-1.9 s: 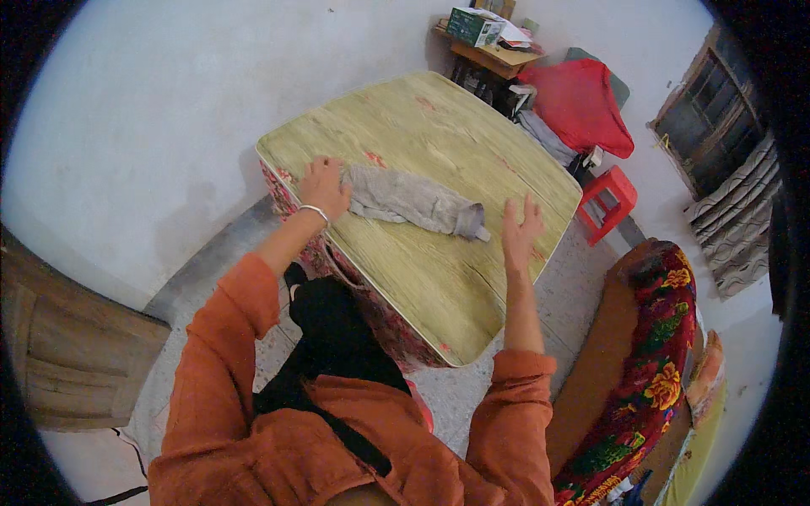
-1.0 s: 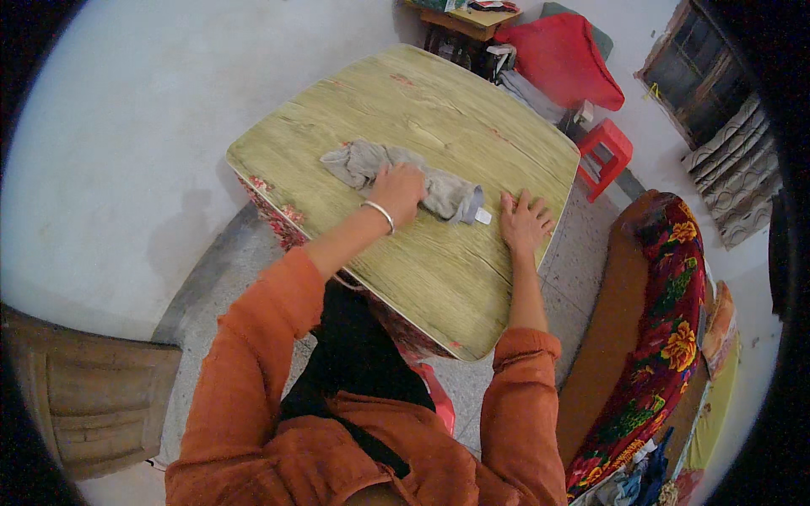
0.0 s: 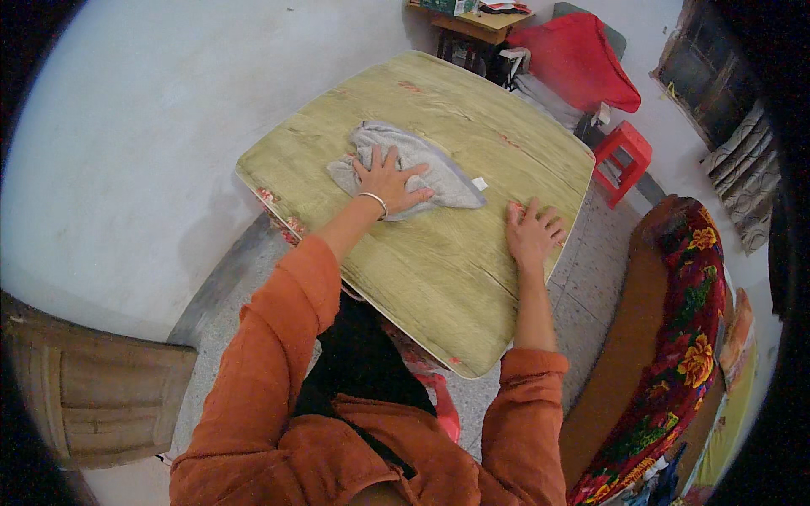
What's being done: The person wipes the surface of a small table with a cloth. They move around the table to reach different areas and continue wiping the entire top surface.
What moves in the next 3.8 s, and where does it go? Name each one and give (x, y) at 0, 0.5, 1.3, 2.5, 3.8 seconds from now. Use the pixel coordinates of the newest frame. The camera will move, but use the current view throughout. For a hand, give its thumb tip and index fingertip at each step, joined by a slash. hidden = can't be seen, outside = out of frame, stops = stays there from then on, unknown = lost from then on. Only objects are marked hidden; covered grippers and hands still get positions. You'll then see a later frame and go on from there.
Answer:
gray cloth: (402, 170) (362, 183) (375, 187) (383, 193) (389, 204)
left hand: (428, 190)/(422, 162) (359, 200)/(362, 181) (392, 205)/(396, 189) (394, 201)/(400, 186) (401, 212)/(406, 197)
right hand: (511, 208)/(538, 199) (511, 208)/(537, 199) (546, 219)/(565, 205) (549, 215)/(577, 210) (550, 216)/(575, 212)

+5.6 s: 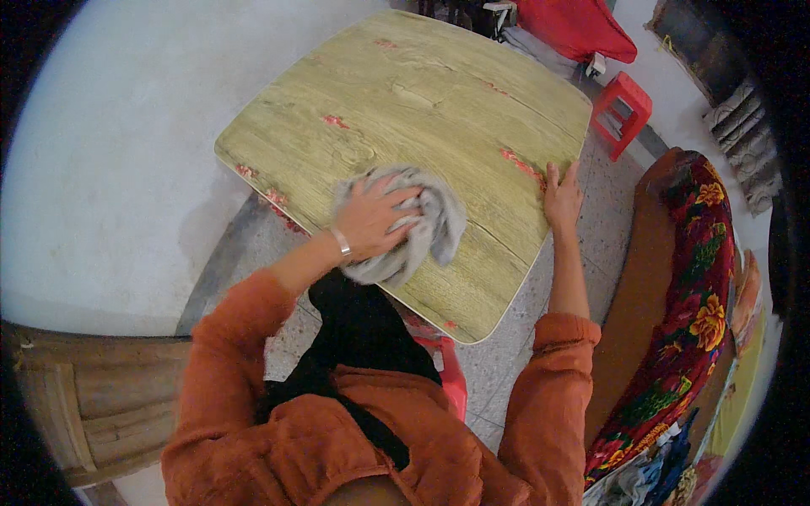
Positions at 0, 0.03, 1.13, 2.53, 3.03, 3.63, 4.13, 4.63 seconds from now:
gray cloth: (402, 224) (410, 217) (395, 236) (379, 187) (381, 223) (385, 237) (400, 249) (414, 213)
left hand: (413, 233)/(420, 218) (423, 226)/(429, 210) (377, 263)/(398, 248) (409, 197)/(402, 176) (393, 247)/(396, 224) (388, 256)/(394, 239) (407, 276)/(416, 256) (433, 225)/(434, 208)

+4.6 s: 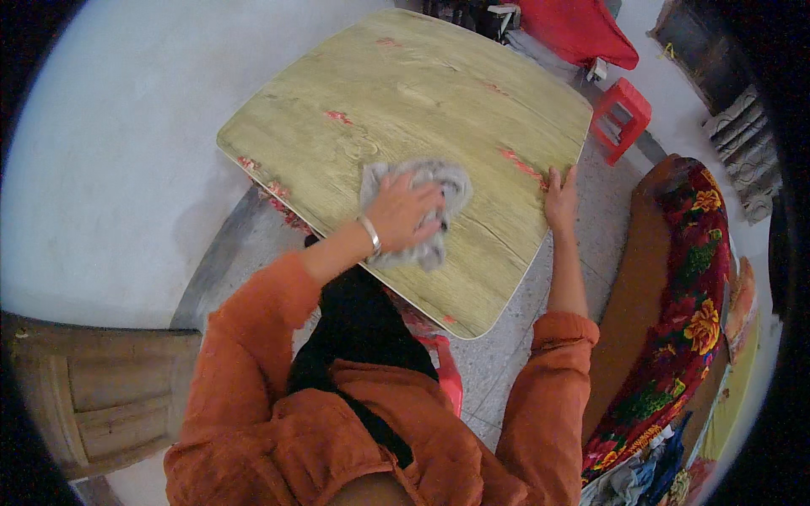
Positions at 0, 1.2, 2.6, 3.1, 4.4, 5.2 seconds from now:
gray cloth: (415, 210) (475, 226) (460, 238) (388, 188) (383, 171) (417, 236)
left hand: (434, 223)/(435, 206) (496, 243)/(498, 228) (472, 260)/(479, 247) (410, 199)/(410, 189) (407, 182)/(404, 172) (431, 266)/(432, 254)

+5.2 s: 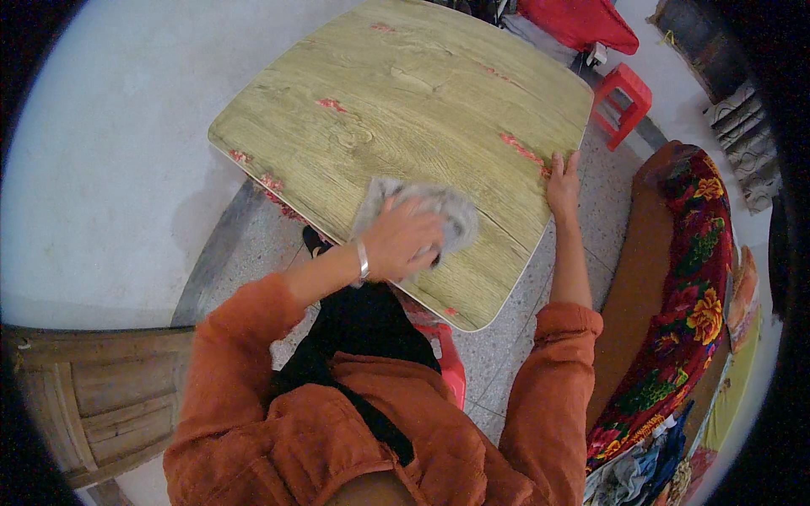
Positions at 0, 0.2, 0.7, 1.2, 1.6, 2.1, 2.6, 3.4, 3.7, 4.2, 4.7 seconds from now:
gray cloth: (415, 225) (369, 220) (456, 245) (444, 175) (362, 221) (431, 183) (430, 188) (500, 236) (476, 171) (507, 157) (489, 198)
left hand: (430, 255)/(432, 244) (379, 230)/(382, 220) (461, 284)/(469, 274) (466, 194)/(466, 182) (361, 237)/(365, 226) (437, 200)/(443, 179) (306, 144)/(288, 129) (303, 146)/(286, 127) (302, 141)/(286, 123) (301, 145)/(285, 127) (300, 148)/(283, 128)
right hand: (553, 153)/(578, 151) (558, 155)/(583, 152) (556, 154)/(578, 151) (557, 153)/(576, 150) (558, 154)/(579, 153) (552, 157)/(579, 150) (394, 209)/(410, 176) (487, 261)/(485, 231) (448, 175)/(450, 150) (486, 158)/(490, 133) (480, 224)/(475, 193)

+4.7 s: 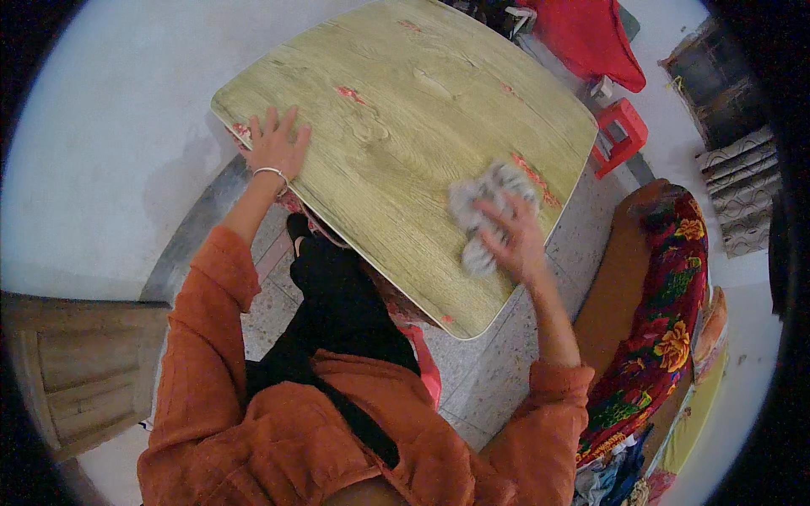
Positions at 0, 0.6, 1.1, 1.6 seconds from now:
gray cloth: (492, 211) (470, 220) (426, 235) (458, 161)
right hand: (480, 235)/(480, 205) (463, 246)/(458, 217) (414, 272)/(403, 244) (433, 170)/(434, 145)

